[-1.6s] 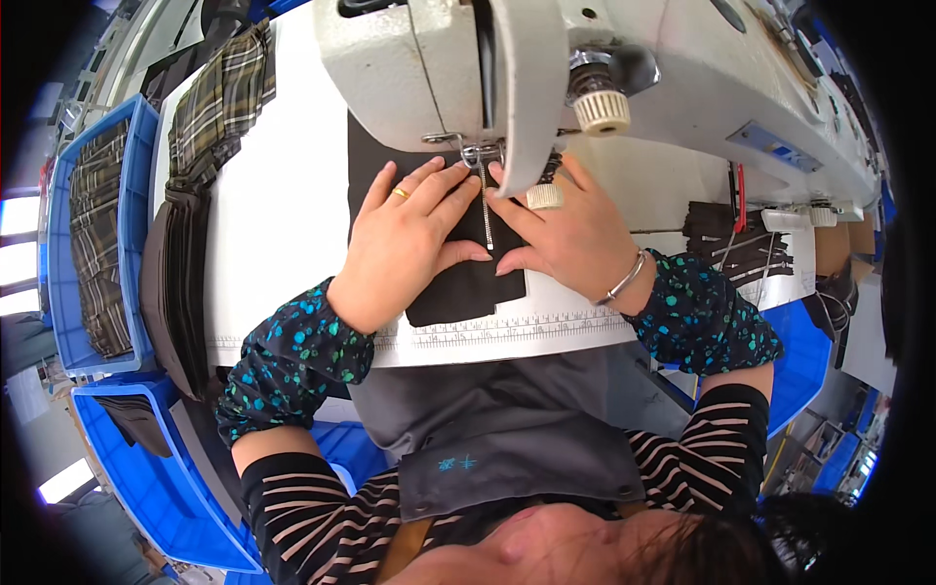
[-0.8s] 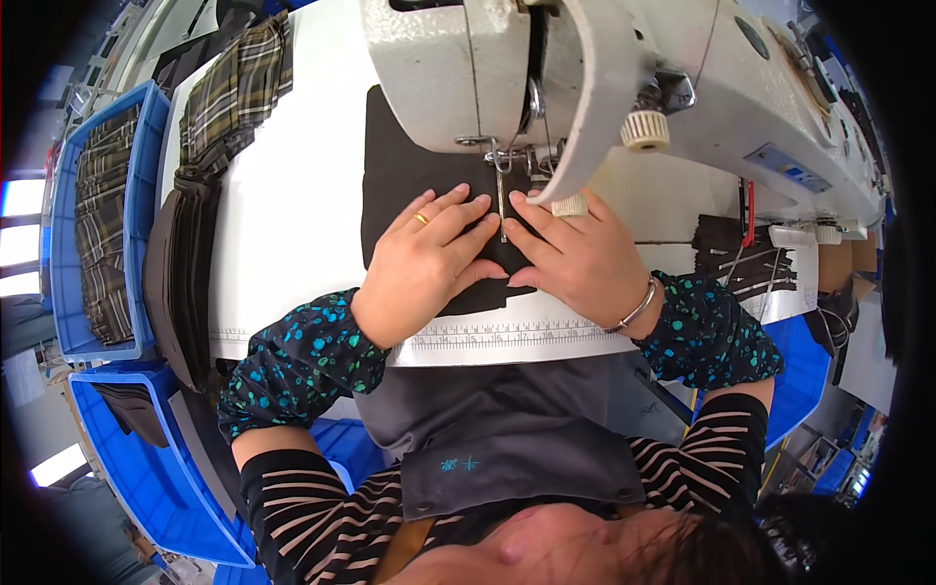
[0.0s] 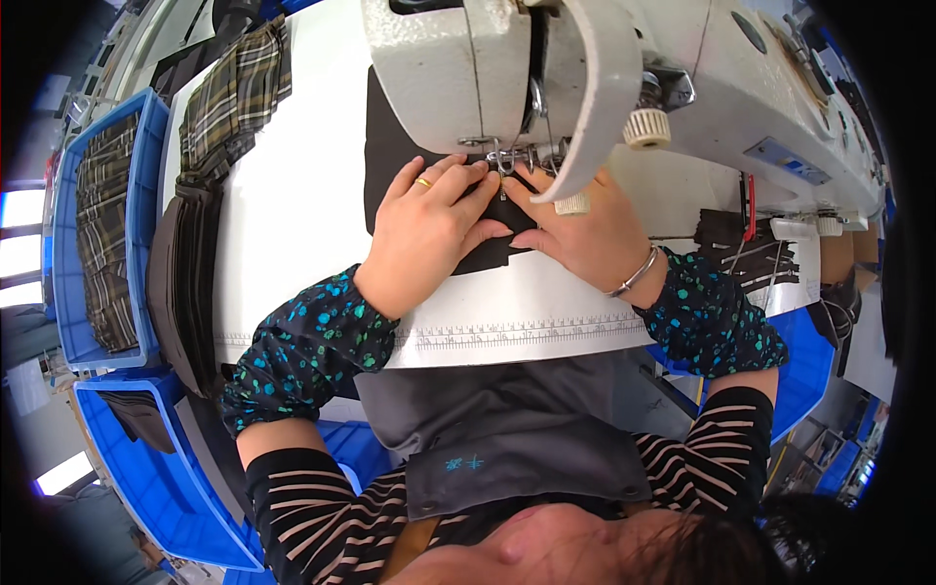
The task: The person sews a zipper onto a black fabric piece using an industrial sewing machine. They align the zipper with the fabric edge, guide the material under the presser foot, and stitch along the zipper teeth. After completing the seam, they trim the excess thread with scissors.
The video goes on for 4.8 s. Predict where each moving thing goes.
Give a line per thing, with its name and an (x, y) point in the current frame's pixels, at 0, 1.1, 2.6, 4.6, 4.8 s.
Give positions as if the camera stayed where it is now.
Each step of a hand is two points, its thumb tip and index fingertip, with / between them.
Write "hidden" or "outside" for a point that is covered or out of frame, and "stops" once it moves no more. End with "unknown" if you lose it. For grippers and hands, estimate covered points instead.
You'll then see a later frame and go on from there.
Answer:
black fabric piece with zipper: (462, 173) (459, 150) (462, 149) (568, 175) (571, 173)
left hand: (497, 235)/(490, 185) (500, 227)/(493, 177) (503, 226)/(493, 179) (519, 235)/(532, 213) (539, 231)/(551, 199)

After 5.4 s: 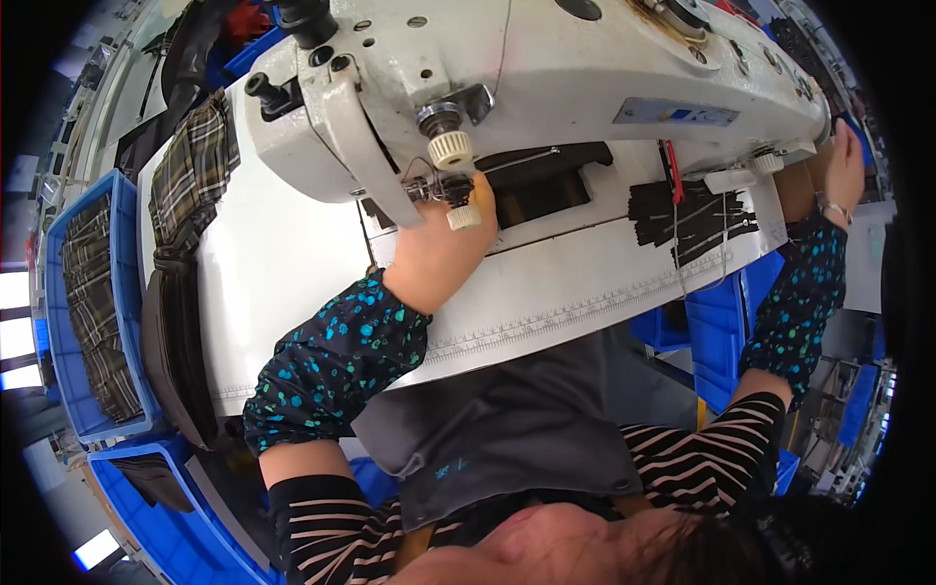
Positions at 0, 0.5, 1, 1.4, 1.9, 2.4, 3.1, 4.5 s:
black fabric piece with zipper: (505, 178) (545, 188) (502, 186) (455, 180) (447, 179) (445, 188) (437, 196) (458, 191)
left hand: (453, 211)/(464, 174) (473, 225)/(491, 196) (468, 264)/(470, 240) (385, 252)/(371, 227) (374, 200)/(394, 168) (374, 202)/(393, 174) (316, 177)/(311, 139) (437, 254)/(430, 213)
right hand: (838, 118)/(841, 124) (477, 245)/(471, 215) (506, 227)/(497, 202) (494, 212)/(500, 208) (494, 206)/(482, 194) (500, 203)/(470, 189) (476, 234)/(451, 216) (524, 286)/(491, 193)

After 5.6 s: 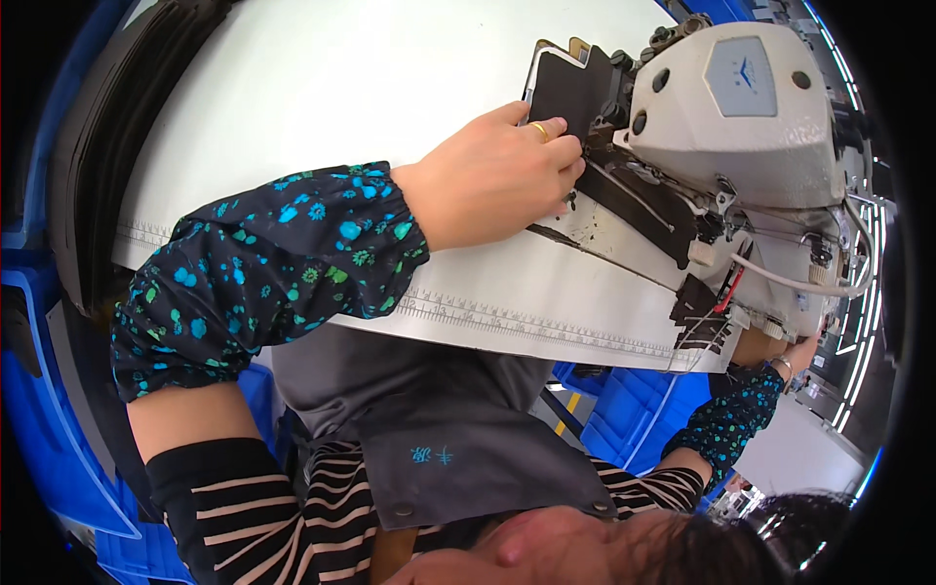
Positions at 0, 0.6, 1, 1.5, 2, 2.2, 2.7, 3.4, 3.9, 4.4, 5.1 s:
black fabric piece with zipper: (614, 170) (617, 170) (615, 171) (604, 173) (607, 173) (608, 172) (611, 172) (612, 170) (635, 211) (554, 258) (562, 259)
left hand: (550, 204)/(569, 163) (556, 207)/(569, 163) (558, 210)/(569, 169) (543, 201)/(569, 164) (525, 191)/(537, 160) (527, 189)/(531, 161) (534, 182)/(546, 153) (529, 181)/(536, 150) (524, 169)/(538, 137) (506, 196)/(537, 147) (508, 199)/(539, 155)
right hand: (820, 332)/(810, 323) (818, 335)/(810, 326) (812, 334)/(809, 322) (766, 331)/(769, 314) (571, 201)/(574, 173) (568, 194)/(570, 163) (572, 191)/(575, 163) (579, 191)/(580, 169) (570, 207)/(573, 184) (523, 248)/(560, 192) (523, 249)/(561, 191)

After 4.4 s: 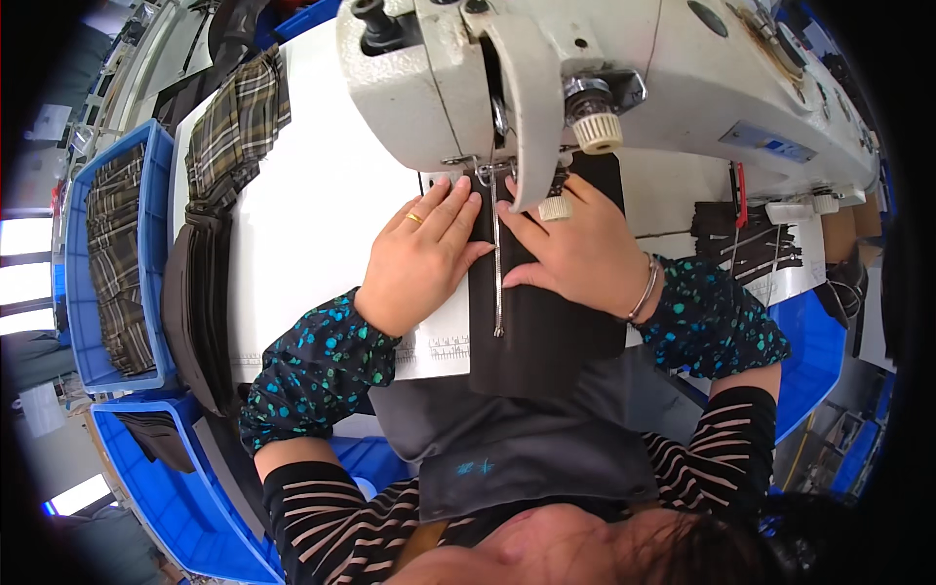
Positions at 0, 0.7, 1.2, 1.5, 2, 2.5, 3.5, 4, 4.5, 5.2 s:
black fabric piece with zipper: (541, 275) (548, 272) (548, 272) (549, 272) (547, 266) (548, 261) (554, 247) (551, 244) (548, 235) (535, 235)
left hand: (477, 245)/(473, 196) (477, 248)/(476, 201) (484, 256)/(483, 203) (483, 259)/(481, 204) (484, 250)/(479, 200) (487, 248)/(480, 196) (478, 339)/(485, 325) (492, 351)/(508, 331) (506, 338)/(516, 323) (493, 332)/(498, 317)
right hand: (510, 279)/(514, 218) (512, 280)/(515, 216) (516, 279)/(516, 218) (516, 278)/(515, 219) (516, 274)/(512, 214) (516, 268)/(530, 211) (553, 342)/(536, 326) (558, 340)/(539, 324) (579, 322)/(550, 306) (560, 345)/(534, 321)

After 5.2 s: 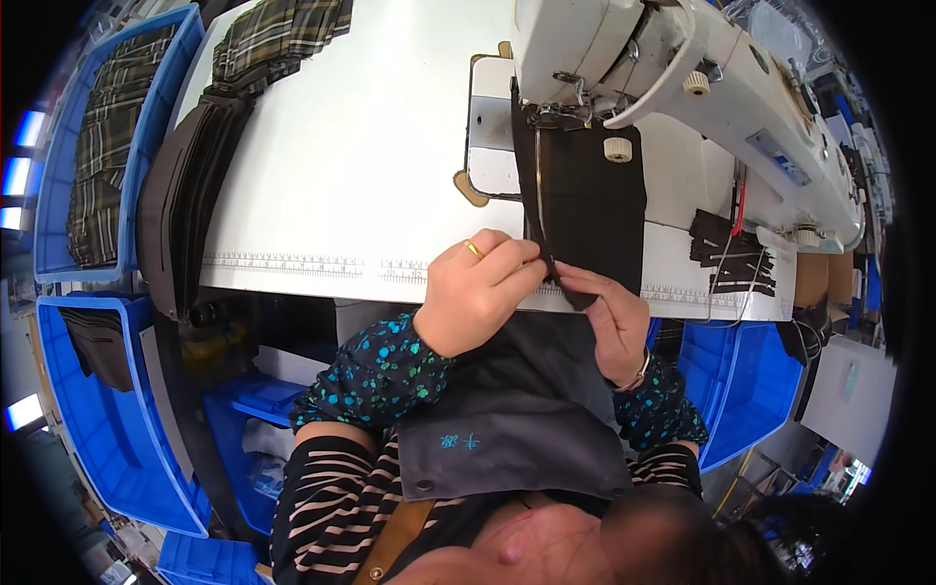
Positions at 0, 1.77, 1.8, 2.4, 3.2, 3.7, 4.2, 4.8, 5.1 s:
black fabric piece with zipper: (585, 196) (576, 209) (576, 210) (574, 215) (575, 197) (578, 190) (579, 165) (578, 158) (581, 156)
left hand: (523, 279)/(536, 263) (479, 289)/(497, 265) (477, 277)/(495, 250) (504, 270)/(526, 198) (522, 214)/(530, 149) (523, 233)/(532, 187) (524, 194)/(529, 155) (530, 192)/(531, 157) (534, 193)/(535, 155)
right hand: (588, 300)/(564, 276) (524, 319)/(525, 274) (523, 320)/(525, 274) (533, 301)/(541, 217) (536, 245)/(552, 176) (539, 261)/(549, 192) (537, 224)/(553, 170) (544, 212)/(551, 155) (547, 211)/(556, 154)

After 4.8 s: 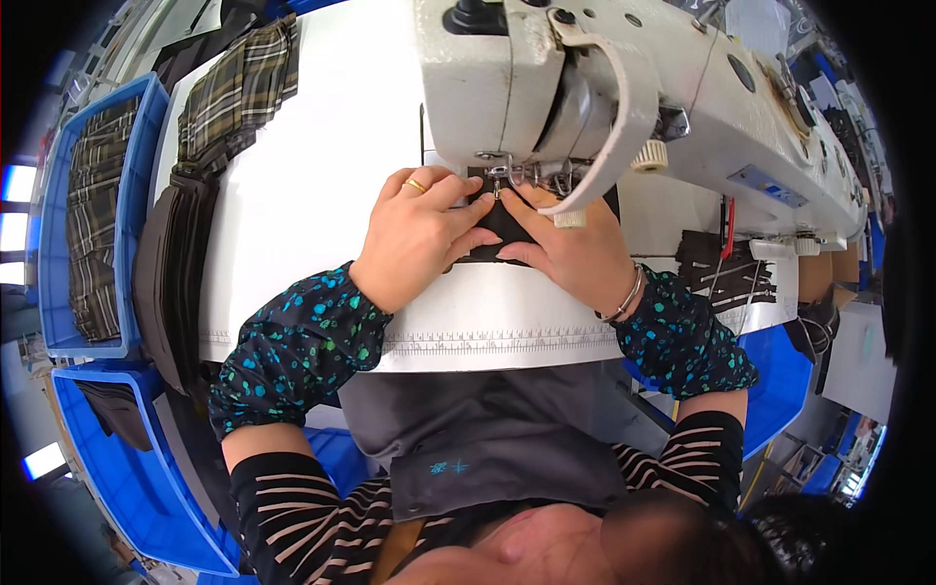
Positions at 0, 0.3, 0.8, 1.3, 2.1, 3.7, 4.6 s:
black fabric piece with zipper: (538, 196) (542, 193) (537, 195) (539, 185) (541, 185) (567, 249) (568, 247)
left hand: (489, 242)/(487, 203) (493, 241)/(490, 200) (489, 255)/(491, 212) (490, 238)/(490, 197) (488, 226)/(488, 190) (500, 269)/(494, 204) (507, 268)/(498, 206)
right hand: (508, 258)/(507, 197) (510, 256)/(513, 195) (516, 248)/(513, 202) (512, 242)/(508, 196) (523, 222)/(523, 195) unknown

